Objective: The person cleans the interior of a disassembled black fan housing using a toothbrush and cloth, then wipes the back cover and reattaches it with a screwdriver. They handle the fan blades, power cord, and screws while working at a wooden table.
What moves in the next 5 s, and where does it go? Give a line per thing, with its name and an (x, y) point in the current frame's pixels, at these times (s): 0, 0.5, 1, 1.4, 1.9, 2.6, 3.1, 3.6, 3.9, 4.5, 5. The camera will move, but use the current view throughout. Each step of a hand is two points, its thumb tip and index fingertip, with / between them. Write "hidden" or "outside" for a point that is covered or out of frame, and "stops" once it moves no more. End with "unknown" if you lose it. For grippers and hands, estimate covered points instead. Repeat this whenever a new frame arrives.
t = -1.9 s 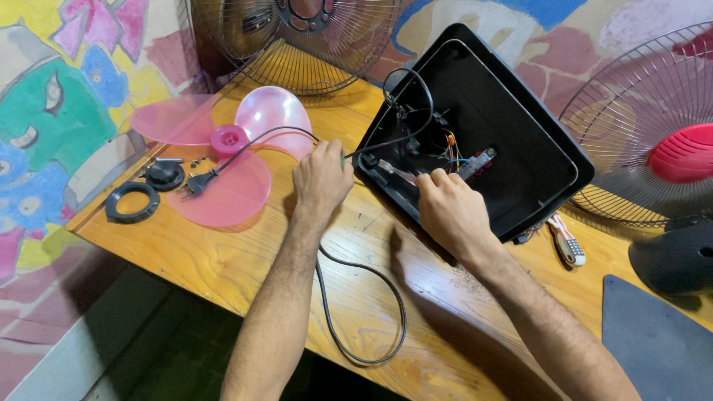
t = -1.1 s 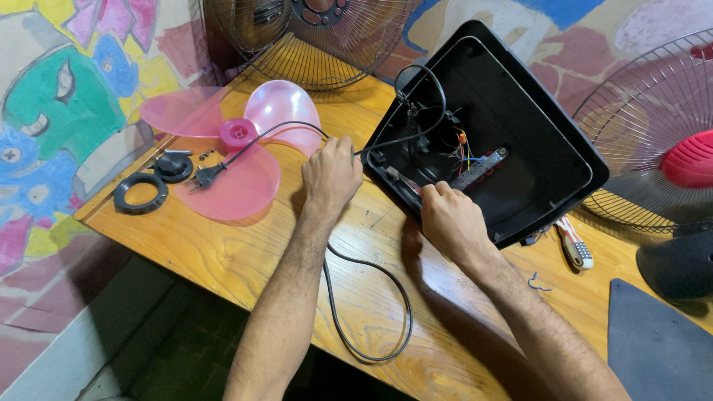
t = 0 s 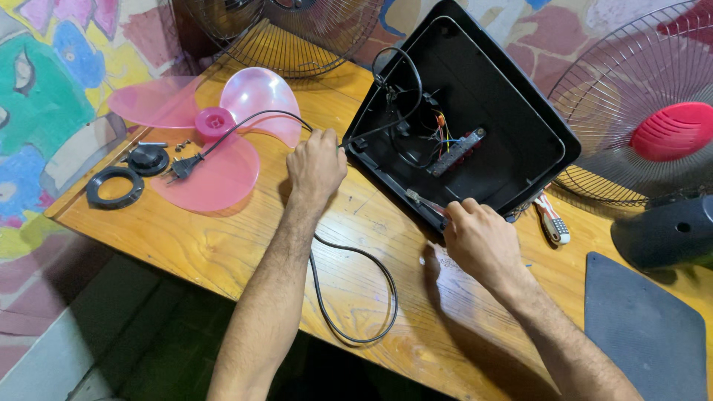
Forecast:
red and clear toothbrush: (441, 211) (431, 216) (424, 200) (402, 177) (375, 160) (360, 165) (417, 160) (439, 153) (429, 109) (435, 107) (437, 112)
black power cord with plug: (315, 236) (316, 236) (315, 235) (315, 236) (316, 237) (314, 237) (318, 238) (310, 212) stops
left hand: (343, 150)/(331, 145) (345, 153)/(333, 147) (341, 150)/(331, 145) (334, 145)/(323, 141) (331, 137)/(319, 134) (328, 135)/(317, 133) (333, 143)/(321, 138) (381, 164)/(373, 135) (378, 146)/(374, 133) (378, 100)/(386, 93) (389, 107)/(389, 105)
right hand: (451, 222)/(455, 219) (439, 228)/(443, 226) (430, 210)/(434, 205) (409, 187)/(412, 182) (385, 169)/(384, 166) (368, 184)/(370, 171) (425, 170)/(428, 165) (448, 164)/(452, 159) (433, 122)/(442, 120) (439, 115)/(445, 115) (437, 122)/(446, 119)

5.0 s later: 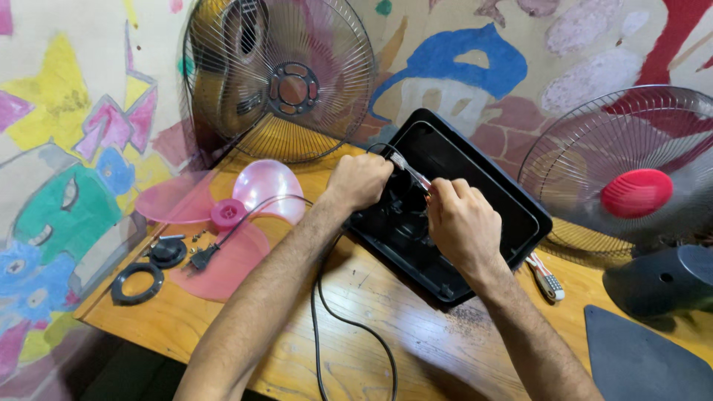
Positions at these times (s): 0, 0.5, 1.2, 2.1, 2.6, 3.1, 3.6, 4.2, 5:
red and clear toothbrush: (427, 185) (427, 209) (392, 236) (412, 222) (401, 251) (448, 218) (437, 190) (445, 189) (450, 189)
green cloth: hidden (350, 212) (332, 252) (330, 246) (323, 242) (332, 255) (368, 258) (390, 246) (387, 228)
black power cord with plug: (319, 278) (319, 278) (315, 280) (312, 280) (304, 279) (310, 286) (331, 302) stops
left hand: (383, 176)/(383, 174) (368, 200)/(369, 194) (344, 224)/(340, 220) (331, 211)/(325, 209) (322, 209)/(314, 206) (328, 219)/(322, 218) (381, 222)/(381, 210) (410, 211)/(415, 190) (402, 197)/(403, 194)
right hand: (427, 193)/(435, 191) (431, 220)/(433, 213) (397, 240)/(402, 243) (418, 231)/(421, 226) (407, 261)/(406, 249) (451, 230)/(455, 219) (429, 202)/(439, 189) (437, 205)/(441, 203) (439, 210)/(440, 205)

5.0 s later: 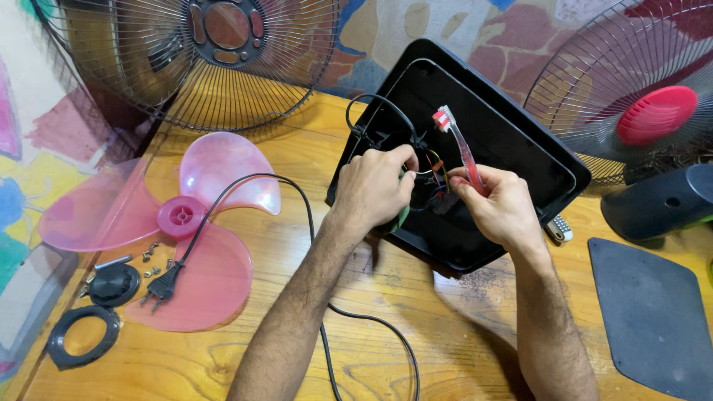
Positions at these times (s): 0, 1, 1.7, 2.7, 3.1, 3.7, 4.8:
red and clear toothbrush: (466, 155) (476, 157) (567, 183) (493, 259) (515, 256) (503, 279) (449, 258)
green cloth: (397, 216) (424, 241) (436, 255) (421, 267) (405, 255) (407, 262) (350, 220)
left hand: (411, 175)/(410, 169) (445, 198)/(435, 191) (458, 216)/(486, 170) (441, 228)/(461, 174) (418, 225)/(426, 176) (424, 238)/(431, 196) (356, 186)/(349, 160)
right hand: (455, 183)/(453, 175) (465, 183)/(464, 170) (571, 200)/(582, 183) (500, 277)/(497, 258) (528, 271)/(524, 254) (518, 308)/(517, 284) (456, 273)/(456, 259)

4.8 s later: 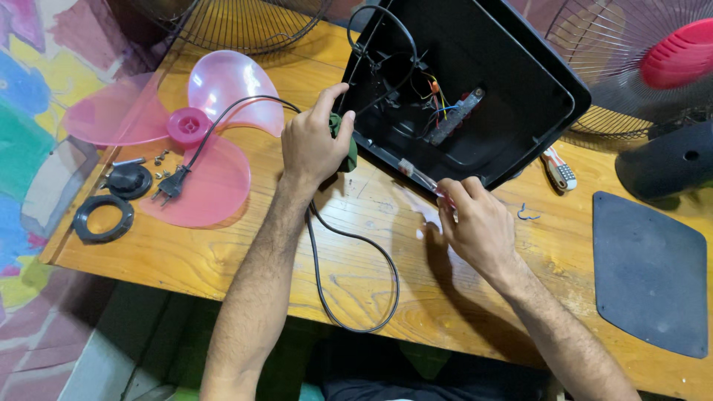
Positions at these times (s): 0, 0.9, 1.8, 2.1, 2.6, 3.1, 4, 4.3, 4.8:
red and clear toothbrush: (436, 188) (402, 170) (390, 158) (397, 149) (394, 146) (372, 157) (369, 157) (380, 163) (381, 167)
green cloth: (344, 145) (334, 140) (327, 135) (329, 138) (323, 133) (318, 135) (323, 172) stops
left hand: (351, 112)/(345, 84) (334, 106)/(324, 86) (324, 102)/(315, 83) (327, 102)/(318, 83) (319, 98)/(309, 81) (315, 99)/(305, 89) (321, 142)/(316, 139) (319, 138)/(310, 137) (320, 139)/(312, 135)
right hand: (441, 202)/(442, 189) (405, 178)/(408, 165) (391, 164)/(394, 156) (399, 155)/(402, 146) (395, 150)/(400, 147) (375, 164)/(377, 156) (382, 170)/(378, 156) (385, 170)/(390, 164) (388, 174)/(388, 165)

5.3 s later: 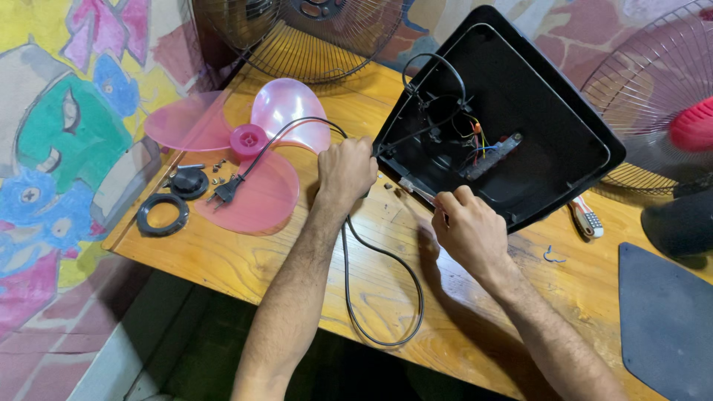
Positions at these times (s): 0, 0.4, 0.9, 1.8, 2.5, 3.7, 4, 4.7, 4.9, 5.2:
red and clear toothbrush: (432, 200) (450, 205) (482, 211) (495, 211) (464, 233) (462, 236) (466, 239) (477, 248) stops
green cloth: (367, 187) (388, 173) (395, 180) (418, 195) (441, 237) (411, 240) (404, 242) (427, 72) (400, 56) (386, 37)
black power cord with plug: (346, 223) (352, 229) (358, 238) (358, 238) (358, 238) (358, 238) (358, 238) (336, 143) (340, 126) (345, 125)
left hand: (370, 158)/(364, 154) (397, 153)/(388, 153) (410, 157)/(400, 158) (435, 174)/(426, 171) (462, 245)/(454, 227) (426, 141)/(418, 133) (420, 139)/(416, 133) (360, 100)/(355, 96) (362, 104)/(358, 99) (367, 107)/(363, 105)
right hand: (438, 205)/(442, 202) (455, 207)/(459, 205) (498, 227)/(502, 216) (527, 229)/(529, 224) (491, 260)/(496, 250) (459, 259)/(461, 234) (420, 263)/(410, 228) (448, 79)/(450, 59) (418, 55)/(422, 25) (404, 33)/(405, 15)

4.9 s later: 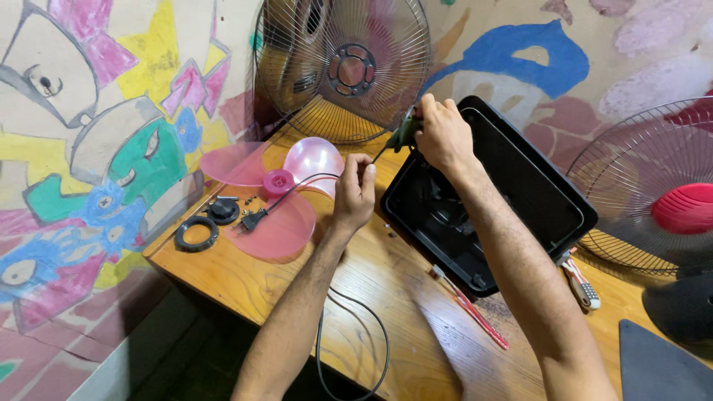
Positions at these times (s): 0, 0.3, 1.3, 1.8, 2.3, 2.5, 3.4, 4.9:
green cloth: (403, 133) (393, 119) (406, 246) (421, 266) (437, 288) stops
black power cord with plug: (352, 182) (356, 182) (360, 205) (325, 280) (343, 262) (354, 251) (484, 145) (389, 170)
left hand: (371, 166)/(368, 162) (374, 169)/(372, 167) (391, 191)/(388, 187) (391, 207)/(394, 195) (359, 235)/(370, 224) (366, 226)/(385, 214) (421, 90)/(410, 90) (428, 164)/(431, 185)
right hand: (420, 133)/(423, 112) (409, 117)/(410, 104) (411, 249)/(415, 227) (365, 283)/(376, 272) (351, 281)/(360, 279) (374, 260)/(384, 257) (509, 199)/(519, 204) (494, 152)/(489, 152)

